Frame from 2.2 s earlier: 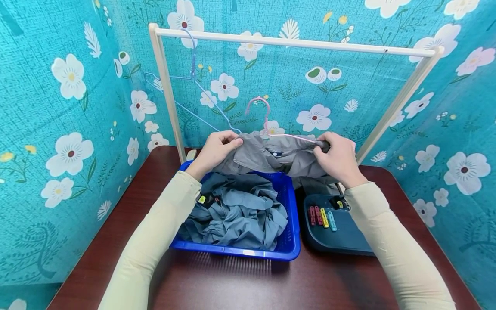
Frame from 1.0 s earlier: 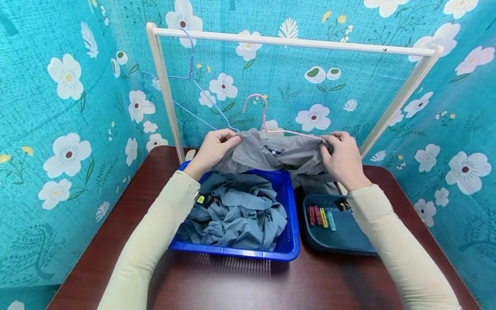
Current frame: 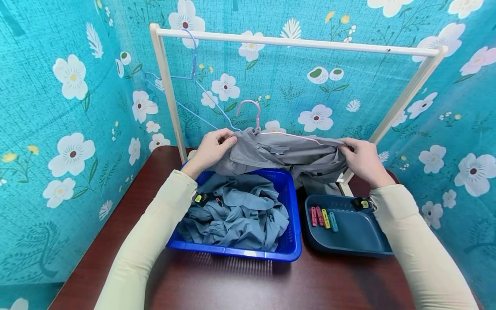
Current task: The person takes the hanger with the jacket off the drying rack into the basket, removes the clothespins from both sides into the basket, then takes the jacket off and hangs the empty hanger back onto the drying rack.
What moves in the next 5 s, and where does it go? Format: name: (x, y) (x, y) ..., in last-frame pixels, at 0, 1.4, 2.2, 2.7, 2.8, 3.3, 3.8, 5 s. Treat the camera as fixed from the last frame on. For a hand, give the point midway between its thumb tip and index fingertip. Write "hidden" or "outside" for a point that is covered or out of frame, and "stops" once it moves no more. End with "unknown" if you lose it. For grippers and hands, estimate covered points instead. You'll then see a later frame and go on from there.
gray jacket: (281, 156) (280, 154) (281, 152) (279, 150) (279, 149) (276, 150) (272, 154) (272, 169)
pink wire hanger: (259, 133) (258, 133) (259, 130) (259, 125) (258, 122) (257, 118) (258, 118) (266, 137)
left hand: (240, 140) (238, 137) (239, 133) (239, 130) (237, 128) (239, 125) (240, 125) (243, 136)
right hand: (342, 141) (346, 143) (352, 147) (349, 151) (346, 153) (318, 160) (288, 173) (286, 182)

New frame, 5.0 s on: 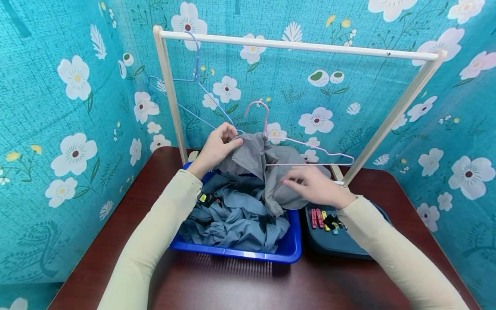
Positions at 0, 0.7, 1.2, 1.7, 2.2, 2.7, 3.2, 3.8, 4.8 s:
gray jacket: (273, 171) (272, 172) (273, 172) (271, 172) (270, 172) (270, 174) (270, 176) (266, 176) (263, 178)
pink wire hanger: (267, 139) (264, 139) (264, 143) (267, 144) (275, 143) (288, 141) (296, 144) (308, 144) (312, 121)
left hand: (244, 138) (247, 138) (245, 140) (239, 139) (243, 143) (236, 153) (230, 161) (220, 172) (231, 206)
right hand: (287, 183) (334, 151) (332, 169) (332, 172) (340, 169) (352, 168) (363, 170) (376, 172) (371, 160)

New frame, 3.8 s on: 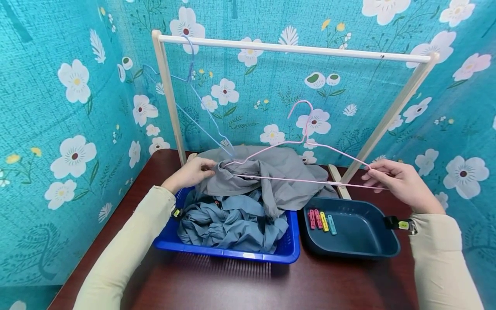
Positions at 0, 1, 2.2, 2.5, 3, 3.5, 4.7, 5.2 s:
pink wire hanger: (305, 145) (309, 122) (299, 109) (296, 99) (291, 81) (279, 87) (245, 88) (240, 87)
left hand: (218, 173) (229, 206) (184, 128) stops
right hand: (372, 172) (367, 161) (356, 147) (353, 140) (346, 124) (333, 125) (297, 126) (292, 128)

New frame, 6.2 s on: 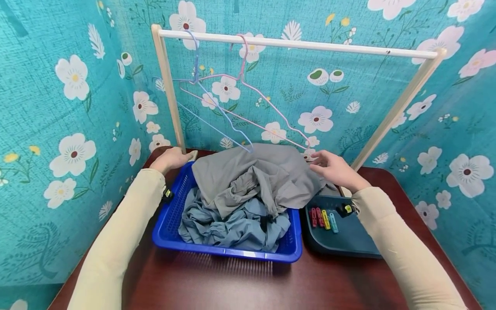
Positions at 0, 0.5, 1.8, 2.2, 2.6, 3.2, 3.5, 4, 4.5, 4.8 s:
left hand: (192, 152) (208, 156) (233, 159) (238, 175) (241, 197) (238, 160) (239, 162) (240, 160) (243, 157) (242, 150)
right hand: (314, 161) (320, 177) (300, 171) (300, 161) (284, 175) (273, 202) (282, 180) (304, 163) (301, 164) (298, 161)

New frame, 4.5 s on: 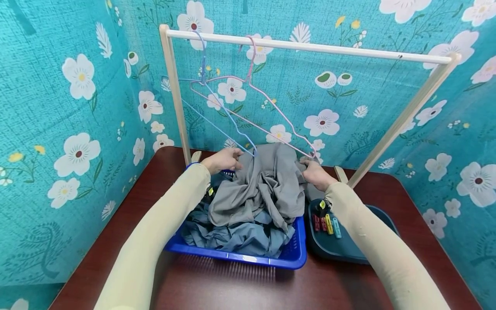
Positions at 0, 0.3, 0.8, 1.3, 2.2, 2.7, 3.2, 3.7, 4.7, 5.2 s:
gray jacket: (265, 183) (266, 181) (263, 183) (263, 186) (261, 187) (261, 188) (260, 186) (259, 186) (253, 191) (251, 194)
left hand: (248, 160) (247, 153) (246, 157) (253, 195) (246, 159) (257, 169) (248, 160) (246, 158) (247, 176) (244, 198)
right hand: (306, 168) (304, 165) (302, 161) (275, 190) (268, 205) (269, 192) (307, 166) (300, 165) (279, 168) (266, 187)

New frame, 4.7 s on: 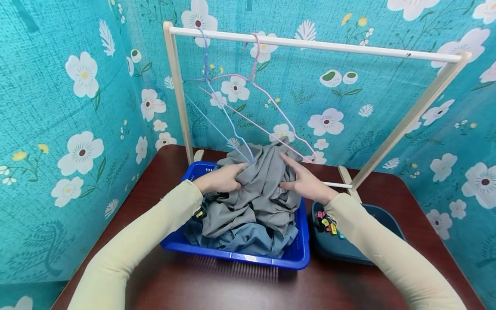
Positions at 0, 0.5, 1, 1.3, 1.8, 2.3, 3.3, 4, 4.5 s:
gray jacket: (257, 190) (254, 194) (253, 195) (252, 195) (253, 195) (254, 194) (249, 205) stops
left hand: (250, 175) (247, 198) (249, 189) (234, 156) (239, 153) (253, 159) (242, 194) (241, 166) (250, 162)
right hand: (283, 167) (269, 187) (271, 188) (285, 174) (295, 155) (279, 154) (258, 194) (280, 166) (281, 157)

